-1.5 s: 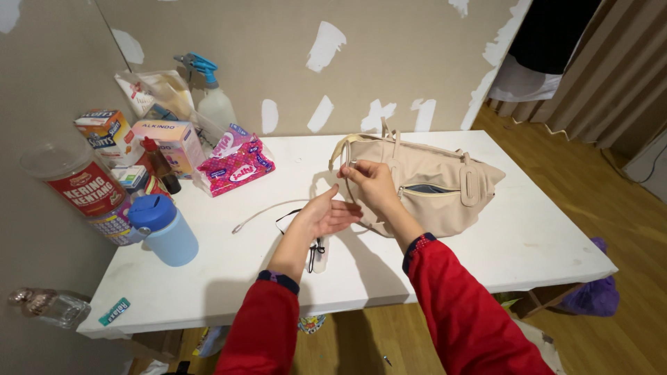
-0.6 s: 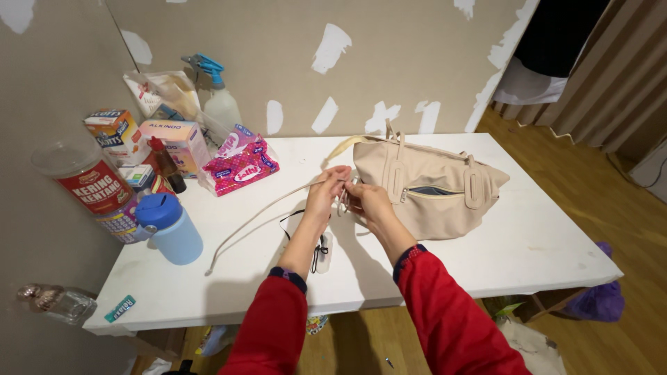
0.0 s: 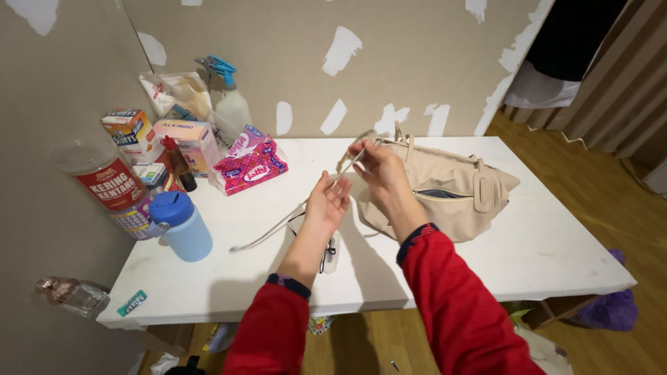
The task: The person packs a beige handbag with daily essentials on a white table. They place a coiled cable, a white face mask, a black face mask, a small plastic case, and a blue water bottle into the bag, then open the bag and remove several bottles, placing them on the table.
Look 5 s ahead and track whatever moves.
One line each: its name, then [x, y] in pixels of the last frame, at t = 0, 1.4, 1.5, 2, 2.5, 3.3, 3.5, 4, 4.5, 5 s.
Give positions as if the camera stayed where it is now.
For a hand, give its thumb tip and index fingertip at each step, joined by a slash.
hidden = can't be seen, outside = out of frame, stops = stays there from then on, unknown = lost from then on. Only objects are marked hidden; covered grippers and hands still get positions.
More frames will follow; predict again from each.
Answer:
beige charging cable: [340, 175] [356, 183] [357, 179] [360, 180] [375, 192] [440, 190] [453, 187] [444, 180] [442, 199] hidden
left hand: [324, 176]/[335, 180] [348, 200]/[365, 164] [348, 201]/[363, 168] [352, 192]/[358, 202] [354, 191]/[357, 184] [422, 186]/[442, 167] [435, 184]/[456, 166] [428, 197]/[424, 192] [436, 209]/[435, 207] [436, 206]/[432, 206]
right hand: [371, 146]/[365, 148] [361, 179]/[356, 182] [360, 179]/[356, 180] [366, 193]/[359, 190] [397, 192]/[389, 192] [448, 184]/[448, 158] [463, 187]/[457, 158] [462, 171]/[458, 163] [454, 198]/[446, 191] [450, 213]/[443, 219]

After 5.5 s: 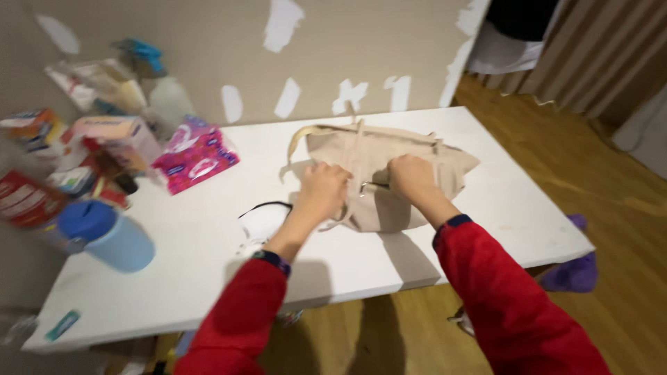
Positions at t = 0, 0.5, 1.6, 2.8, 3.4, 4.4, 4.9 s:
white charger plug: [258, 249] [259, 251] [342, 165] [412, 171] [403, 172] [407, 177] [405, 182]
left hand: [342, 184]/[349, 180] [257, 259]/[258, 230] [337, 171]/[334, 163] [396, 176]/[395, 168] [395, 202]/[395, 194] [376, 152]/[378, 141] [386, 150]/[379, 141]
right hand: [394, 175]/[398, 173] [266, 269]/[265, 242] [349, 171]/[352, 161] [410, 168]/[415, 154] [400, 174]/[403, 158] [403, 184]/[407, 171] [398, 192]/[403, 177]

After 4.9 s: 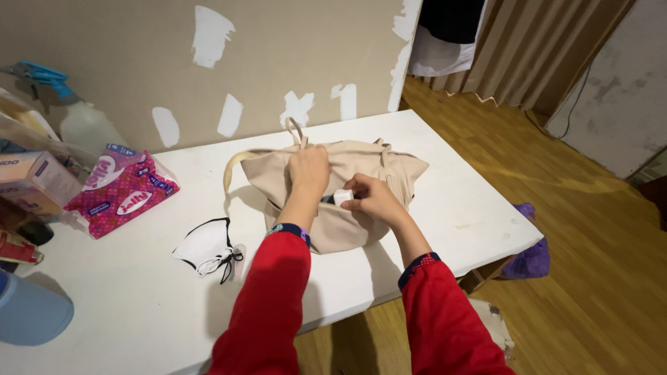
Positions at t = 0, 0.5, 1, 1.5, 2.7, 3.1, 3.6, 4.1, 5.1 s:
white face masks: [203, 245] [203, 245] [203, 245] [208, 245] [248, 195] [328, 172] [358, 170] [364, 174] [364, 165]
left hand: [328, 164]/[319, 155] [330, 148]/[319, 141] [324, 149]/[318, 136] [204, 235]/[188, 237] [231, 186]/[230, 180] [282, 170]/[280, 170] [317, 159]/[318, 157] [348, 163]/[348, 153] [335, 204]/[337, 190]
right hand: [343, 206]/[346, 190] [344, 217]/[355, 199] [353, 208]/[359, 191] [250, 248]/[255, 237] [277, 188]/[280, 181] [381, 158]/[384, 159] [401, 156]/[399, 158] [378, 173]/[379, 159] [378, 170]/[382, 157]

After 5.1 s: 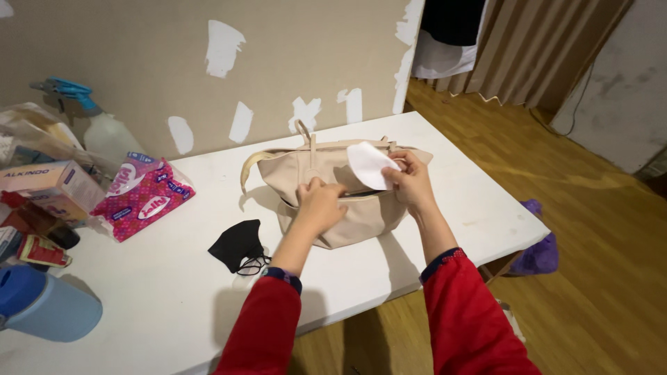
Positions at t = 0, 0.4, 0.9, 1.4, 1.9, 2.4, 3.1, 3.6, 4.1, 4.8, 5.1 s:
white face masks: [371, 166] [358, 186] [357, 195] hidden hidden hidden hidden hidden hidden hidden hidden
black face mask: [237, 245] [237, 245] [237, 245] [237, 245] [237, 245] [235, 247] [292, 181] [361, 174] [352, 195] [376, 164] [359, 189]
left hand: [344, 204]/[345, 191] [343, 206]/[342, 202] [339, 202]/[343, 202] [339, 200]/[344, 198] [266, 197]/[262, 194] [228, 254]/[216, 248] [279, 170]/[285, 157] [337, 189]/[351, 185] [341, 189]/[353, 182] [333, 197]/[336, 178] [345, 210]/[343, 203]
right hand: [385, 171]/[388, 158] [369, 188]/[373, 181] [374, 192]/[372, 189] [371, 208]/[364, 200] [346, 187]/[348, 184] [265, 250]/[260, 232] [321, 187]/[319, 178] [382, 176]/[379, 173] [380, 191]/[370, 186] [383, 160]/[383, 146] [364, 181]/[361, 174]

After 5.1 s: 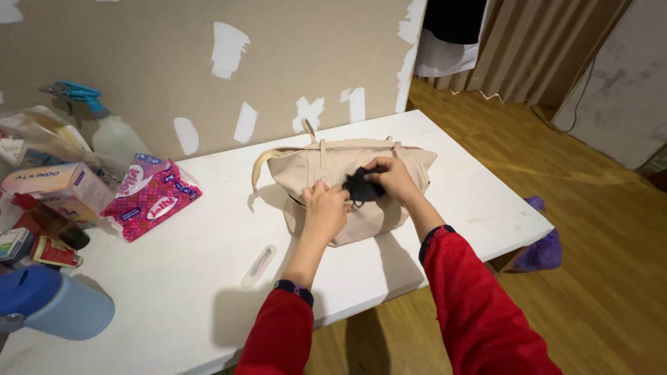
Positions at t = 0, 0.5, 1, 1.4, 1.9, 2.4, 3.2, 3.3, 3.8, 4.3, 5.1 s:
black face mask: [364, 185] [364, 192] [364, 200] hidden hidden hidden hidden hidden hidden hidden hidden
small clear plastic case: [258, 267] [258, 267] [258, 267] [258, 267] [257, 268] [256, 268] [347, 183] [356, 182] [372, 195] [357, 193] [371, 193]
left hand: [349, 207]/[348, 200] [349, 209]/[367, 188] [357, 211]/[351, 204] [336, 197]/[348, 180] [309, 201]/[315, 183] [252, 259]/[254, 253] [336, 191]/[334, 177] [344, 189]/[342, 176] [369, 196]/[365, 189] [361, 186]/[362, 179] [347, 187]/[360, 178]
right hand: [368, 178]/[365, 171] [374, 193]/[368, 198] [372, 218]/[376, 204] [352, 203]/[370, 189] [340, 198]/[345, 183] [274, 266]/[268, 254] [368, 190]/[367, 183] [377, 190]/[377, 183] [382, 180]/[382, 174] [370, 196]/[368, 187] [384, 174]/[377, 174]

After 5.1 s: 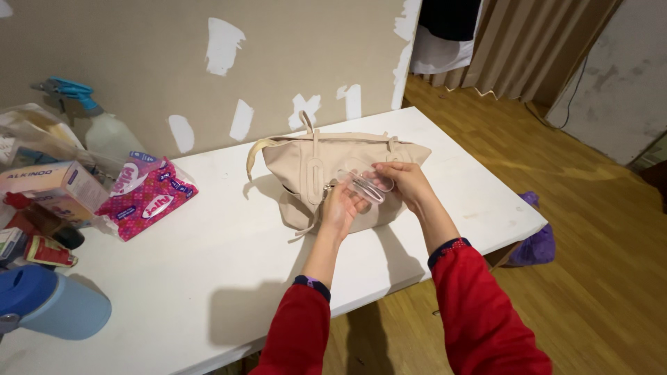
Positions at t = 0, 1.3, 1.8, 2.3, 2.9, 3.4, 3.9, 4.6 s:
small clear plastic case: [367, 185] [358, 183] [353, 183] stops
left hand: [344, 179]/[356, 171] [342, 179]/[336, 172] [340, 179]/[331, 173] [337, 174]/[339, 172] stops
right hand: [380, 166]/[374, 167] [370, 172]/[366, 177] [373, 184]/[367, 176] [374, 180]/[366, 177] [371, 188]/[363, 181] [377, 173]/[366, 183] [363, 183]/[357, 183] [364, 191]/[361, 182]

